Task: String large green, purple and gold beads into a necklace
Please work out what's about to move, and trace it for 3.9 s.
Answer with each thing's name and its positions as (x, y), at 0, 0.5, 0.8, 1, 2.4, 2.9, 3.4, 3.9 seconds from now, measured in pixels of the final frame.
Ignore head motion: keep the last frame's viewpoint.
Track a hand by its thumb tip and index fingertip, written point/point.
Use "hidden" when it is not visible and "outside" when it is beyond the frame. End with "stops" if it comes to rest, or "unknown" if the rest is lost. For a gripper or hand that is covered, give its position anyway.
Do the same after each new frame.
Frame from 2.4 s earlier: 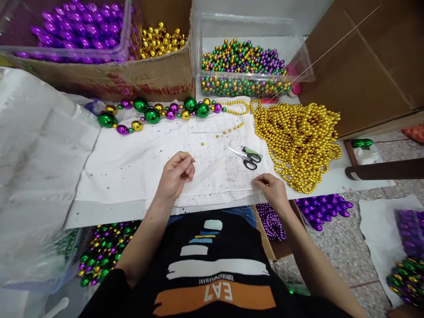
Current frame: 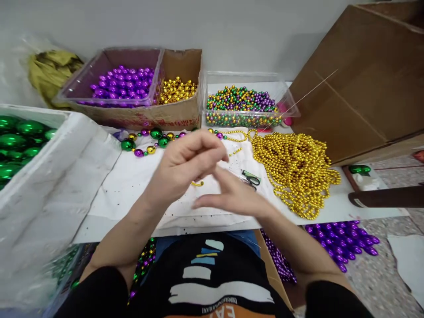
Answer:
green and black scissors: (249, 178) (249, 178) (249, 178) (243, 177) (240, 161) stops
long thin needle: (208, 157) (208, 157) (208, 157) (208, 157) (208, 157) (219, 156) (220, 155) (205, 136)
white thread: hidden hidden hidden hidden (214, 169) (218, 166) (221, 163) (225, 160)
right hand: (201, 185)/(197, 169) (228, 191)/(229, 200) (243, 197)/(244, 206) (245, 186)/(243, 182) (213, 169)/(215, 172) unknown

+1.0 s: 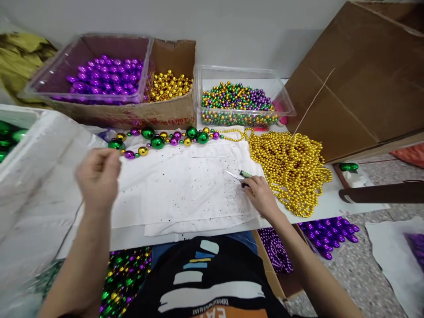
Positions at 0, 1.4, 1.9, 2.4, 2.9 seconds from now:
green and black scissors: (241, 178) (238, 162) stops
long thin needle: (204, 157) (204, 157) (215, 156) (218, 156) (202, 137)
white thread: hidden (212, 172) (216, 169) (220, 166) (224, 163)
right hand: (244, 187)/(241, 183) (211, 172)/(213, 175) unknown

